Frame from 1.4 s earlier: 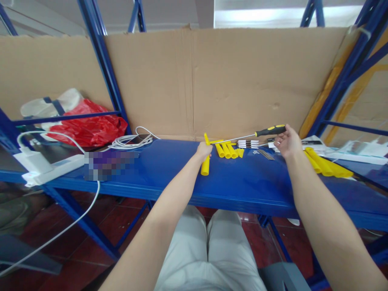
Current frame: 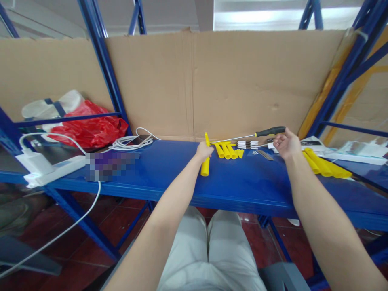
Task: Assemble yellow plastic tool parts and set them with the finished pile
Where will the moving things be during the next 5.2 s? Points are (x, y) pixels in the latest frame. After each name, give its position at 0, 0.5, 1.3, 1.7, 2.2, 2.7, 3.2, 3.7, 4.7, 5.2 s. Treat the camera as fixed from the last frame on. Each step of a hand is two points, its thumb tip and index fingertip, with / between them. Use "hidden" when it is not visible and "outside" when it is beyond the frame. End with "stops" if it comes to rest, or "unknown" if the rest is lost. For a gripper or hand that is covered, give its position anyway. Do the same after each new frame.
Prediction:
black and yellow screwdriver: (258, 134) (258, 136) (258, 137) (258, 137) (257, 137) (257, 136) (257, 138) (257, 138) (259, 140) (248, 147)

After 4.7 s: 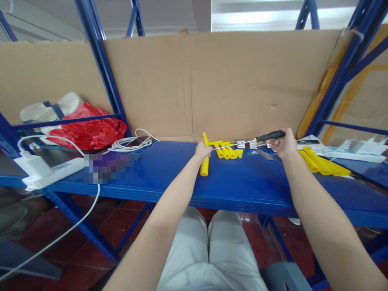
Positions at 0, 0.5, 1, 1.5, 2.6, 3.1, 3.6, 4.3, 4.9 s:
black and yellow screwdriver: (258, 139) (247, 146) (227, 160) stops
yellow plastic T-shaped scraper: (206, 158) (206, 158) (208, 160) (212, 160) (212, 160) (211, 160) (212, 160) (212, 158) (219, 154)
left hand: (210, 149)/(210, 146) (211, 149)/(210, 146) (212, 153)/(211, 143) (220, 159)/(222, 145) (220, 159)/(222, 146) (220, 158)/(222, 145) (219, 158)/(222, 145) (216, 154)/(220, 142) (222, 153)/(231, 146)
right hand: (281, 130)/(277, 133) (262, 138)/(260, 142) (239, 159)/(245, 159) unknown

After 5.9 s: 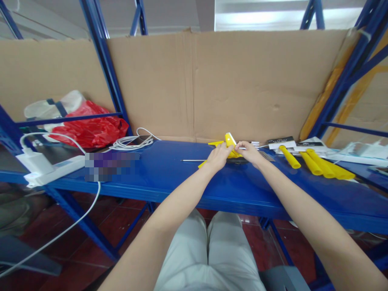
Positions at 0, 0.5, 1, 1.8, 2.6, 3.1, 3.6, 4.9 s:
yellow plastic T-shaped scraper: (219, 154) (221, 151) (222, 153) (219, 156) (223, 160) stops
left hand: (224, 153)/(232, 148) (222, 151)/(230, 144) (221, 156)/(234, 146) (228, 150)/(227, 136) (234, 157)/(236, 142) stops
right hand: (231, 147)/(234, 149) (231, 143)/(236, 150) (233, 143)/(236, 149) (258, 155)/(254, 152) (255, 156)/(252, 156) (256, 158)/(252, 158) (254, 155)/(249, 154) (235, 144)/(238, 141)

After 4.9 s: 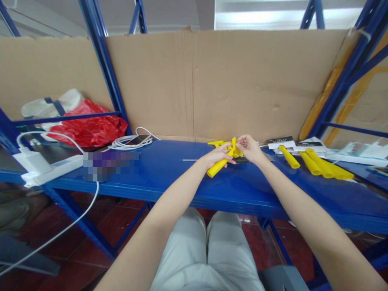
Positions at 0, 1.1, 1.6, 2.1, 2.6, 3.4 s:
yellow plastic T-shaped scraper: (223, 162) (224, 161) (223, 160) (223, 161) (223, 161) (217, 157)
left hand: (233, 160)/(235, 142) (233, 160)/(236, 142) (233, 159)/(236, 142) (233, 161)/(236, 144) (232, 159)/(236, 143) (225, 152)/(222, 137)
right hand: (235, 144)/(238, 141) (233, 143)/(236, 140) (233, 142)/(234, 144) (232, 144)/(235, 148) (231, 143)/(233, 147) (239, 161)/(241, 158)

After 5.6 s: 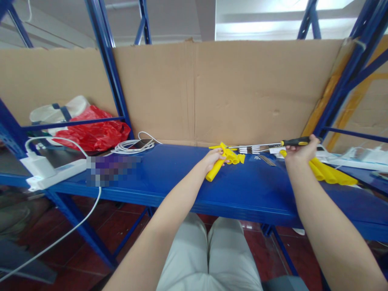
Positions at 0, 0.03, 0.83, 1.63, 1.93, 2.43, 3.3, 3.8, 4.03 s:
black and yellow screwdriver: (283, 144) (284, 143) (284, 142) (272, 137) (269, 136) (262, 140) stops
yellow plastic T-shaped scraper: (218, 164) (218, 164) (218, 164) (214, 163) (212, 162) (208, 162) stops
left hand: (226, 159)/(227, 148) (226, 158)/(227, 148) (226, 158)/(228, 148) (220, 157)/(219, 146) (218, 155)/(217, 145) (213, 155)/(213, 145) stops

